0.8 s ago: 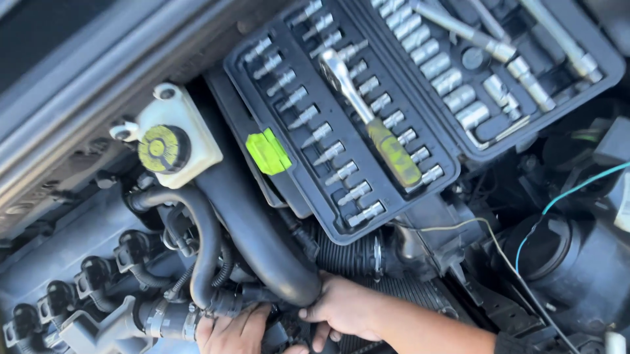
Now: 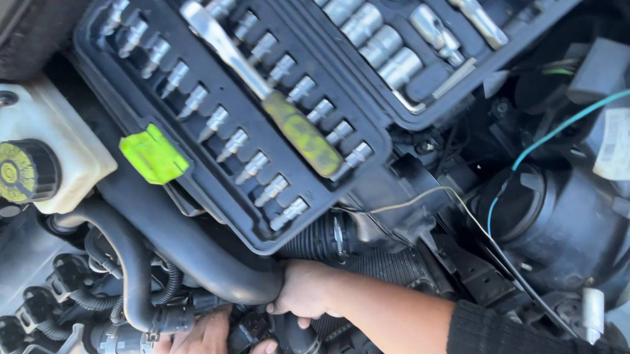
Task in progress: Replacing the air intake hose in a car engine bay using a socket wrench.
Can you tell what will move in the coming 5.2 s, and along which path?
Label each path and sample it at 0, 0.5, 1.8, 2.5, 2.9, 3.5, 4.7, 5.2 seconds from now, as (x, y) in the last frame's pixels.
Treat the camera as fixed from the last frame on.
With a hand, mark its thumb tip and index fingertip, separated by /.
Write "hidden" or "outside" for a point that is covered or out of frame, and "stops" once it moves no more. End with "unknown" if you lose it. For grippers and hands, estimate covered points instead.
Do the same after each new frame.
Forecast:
black air intake hose: (187, 248) (181, 238) (225, 237) (201, 244) (207, 244) (210, 253) (224, 247) (230, 235)
left hand: (268, 342)/(222, 299) (266, 337)/(220, 285) (220, 332)/(219, 305) outside/(204, 303) outside/(210, 330) outside/(187, 332) outside/(203, 333) outside/(210, 329)
right hand: (269, 311)/(268, 293) (268, 306)/(265, 282) (255, 318)/(252, 298) (263, 319)/(257, 314) (268, 319)/(261, 317) (264, 324)/(260, 323) (265, 314)/(263, 304) (273, 306)/(273, 298)

